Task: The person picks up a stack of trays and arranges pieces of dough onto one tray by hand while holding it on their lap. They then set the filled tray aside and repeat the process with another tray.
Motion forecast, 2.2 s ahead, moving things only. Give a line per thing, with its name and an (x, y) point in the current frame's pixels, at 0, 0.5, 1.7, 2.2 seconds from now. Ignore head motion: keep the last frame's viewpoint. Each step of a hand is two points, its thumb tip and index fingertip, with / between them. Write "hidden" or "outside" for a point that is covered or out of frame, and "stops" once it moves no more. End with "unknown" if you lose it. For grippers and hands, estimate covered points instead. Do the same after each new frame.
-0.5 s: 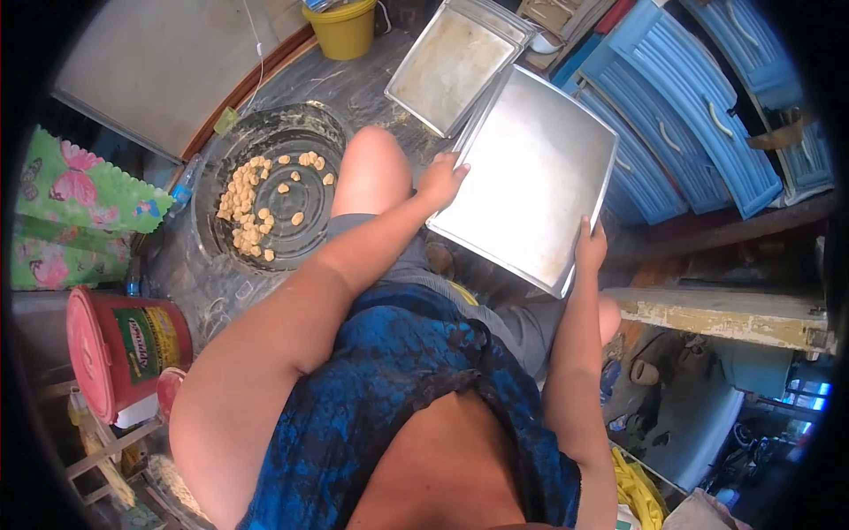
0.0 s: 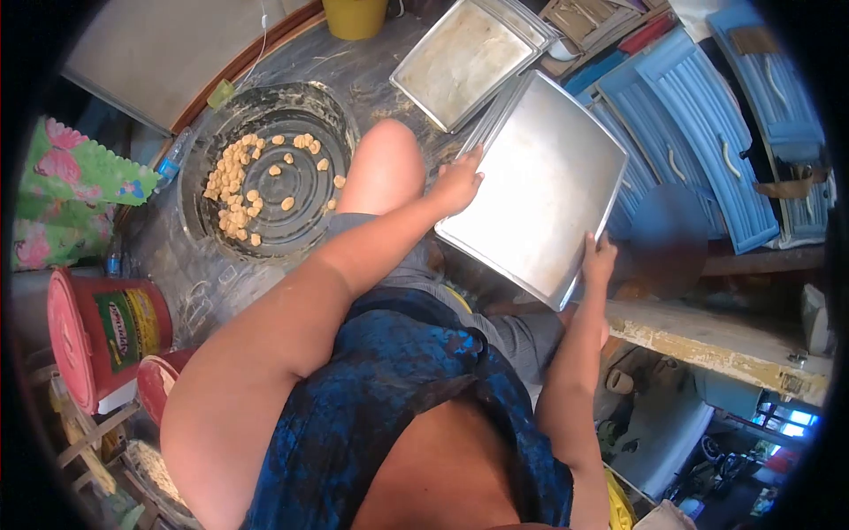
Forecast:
stack of shiny metal trays: (535, 188) (527, 171) stops
round black basin of dough pieces: (269, 172) (269, 172) (269, 172) (283, 141)
left hand: (481, 178)/(478, 148) (568, 160)/(565, 126) (350, 203)/(351, 187) (295, 214)/(280, 206)
right hand: (591, 234)/(606, 231) (639, 132)/(660, 131) (366, 74)/(378, 48) (330, 127)/(336, 110)

